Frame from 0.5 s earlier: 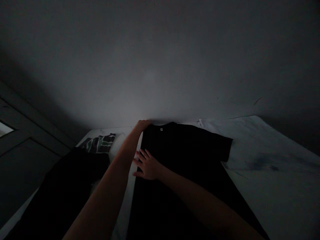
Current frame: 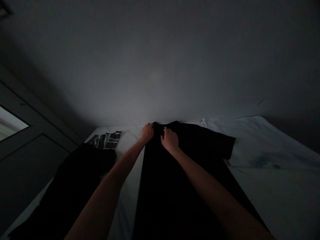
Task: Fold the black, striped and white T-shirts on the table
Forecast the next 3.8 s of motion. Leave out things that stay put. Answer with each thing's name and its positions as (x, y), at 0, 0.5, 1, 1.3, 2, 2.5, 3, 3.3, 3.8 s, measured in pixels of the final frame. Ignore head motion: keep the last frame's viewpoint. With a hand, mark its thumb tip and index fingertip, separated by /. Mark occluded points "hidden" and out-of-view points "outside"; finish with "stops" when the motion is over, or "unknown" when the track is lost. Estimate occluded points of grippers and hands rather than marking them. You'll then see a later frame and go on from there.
black T-shirt with white neck label: (182, 175) (181, 177) (186, 181) (186, 194) (195, 214) (199, 231) outside (192, 202) (183, 178)
left hand: (152, 128)/(154, 126) (158, 134)/(158, 128) (160, 135)/(159, 129) (160, 160)/(160, 149) outside/(152, 234) outside outside (154, 174)/(160, 164) unknown
right hand: (161, 137)/(162, 134) (175, 136)/(175, 134) (170, 157)/(163, 151) (170, 182)/(156, 178) outside outside outside (154, 231)/(149, 199) (163, 149)/(163, 141)

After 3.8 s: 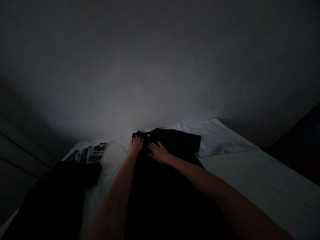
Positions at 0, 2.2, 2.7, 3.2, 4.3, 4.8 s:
black T-shirt with white neck label: (167, 177) (162, 184) (161, 179) (159, 177) stops
right hand: (149, 154)/(148, 147) (184, 185)/(180, 179) (173, 171)/(172, 172) (171, 148)/(169, 144) (163, 135)/(163, 131) (163, 135)/(163, 131)

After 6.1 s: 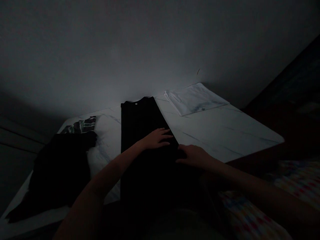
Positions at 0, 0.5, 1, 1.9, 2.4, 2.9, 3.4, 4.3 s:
black T-shirt with white neck label: (147, 145) (148, 146) (148, 147) (151, 151) (150, 150) (143, 137) (145, 126) (146, 126)
left hand: (168, 145)/(173, 139) (176, 175)/(179, 172) (175, 188)/(175, 186) (135, 202)/(145, 193) (135, 206)/(143, 195) (114, 153)/(120, 146) (124, 108)/(123, 108) (136, 113)/(133, 109)
right hand: (178, 161)/(178, 151) (181, 190)/(176, 184) (191, 178)/(180, 175) (193, 180)/(173, 177) (194, 183)/(173, 183) (168, 121)/(165, 126) (150, 100)/(152, 101) (144, 109)/(145, 103)

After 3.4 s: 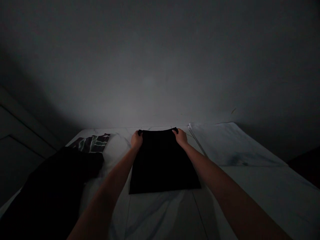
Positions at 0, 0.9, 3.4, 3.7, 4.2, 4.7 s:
black T-shirt with white neck label: (162, 161) (162, 161) (239, 142) (238, 143) (227, 143) (226, 144)
left hand: (142, 133)/(141, 132) (154, 142)/(151, 135) (208, 152)/(201, 142) (203, 146)/(196, 139) (196, 125)/(191, 125) (190, 126)/(187, 123)
right hand: (173, 130)/(174, 132) (164, 139)/(166, 132) (239, 141)/(242, 145) (240, 142)/(244, 145) (228, 127)/(229, 129) (229, 125)/(228, 124)

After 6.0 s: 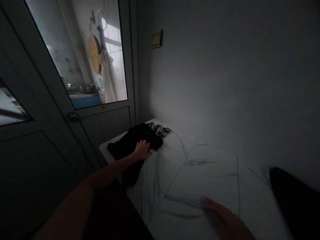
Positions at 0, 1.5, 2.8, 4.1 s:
smaller black short-sleeved T-shirt: (133, 147) (174, 197) (170, 214) (188, 168)
left hand: (152, 152)/(150, 147) outside (174, 156)/(174, 152) (181, 83)/(181, 82)
right hand: (206, 213)/(198, 203) (199, 185)/(194, 180) (209, 184)/(210, 182) outside/(309, 173)

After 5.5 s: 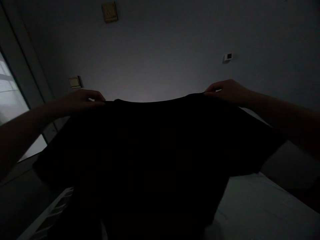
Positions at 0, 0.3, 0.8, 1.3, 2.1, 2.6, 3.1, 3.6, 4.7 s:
smaller black short-sleeved T-shirt: (158, 177) (162, 179) (160, 163) (159, 198) (159, 190) (161, 189) (160, 193) (159, 191) (164, 196)
left hand: (103, 102)/(100, 103) (118, 104)/(118, 104) (120, 167)/(120, 169) (109, 150)/(109, 152) (136, 151)/(138, 150) (140, 148)/(142, 148) (150, 189)/(152, 179) outside/(127, 230) outside
right hand: (203, 93)/(207, 96) (190, 96)/(193, 98) (204, 163)/(207, 165) (198, 138)/(200, 142) (174, 148)/(174, 149) (173, 147)/(172, 148) (166, 191)/(162, 177) outside/(185, 223) unknown

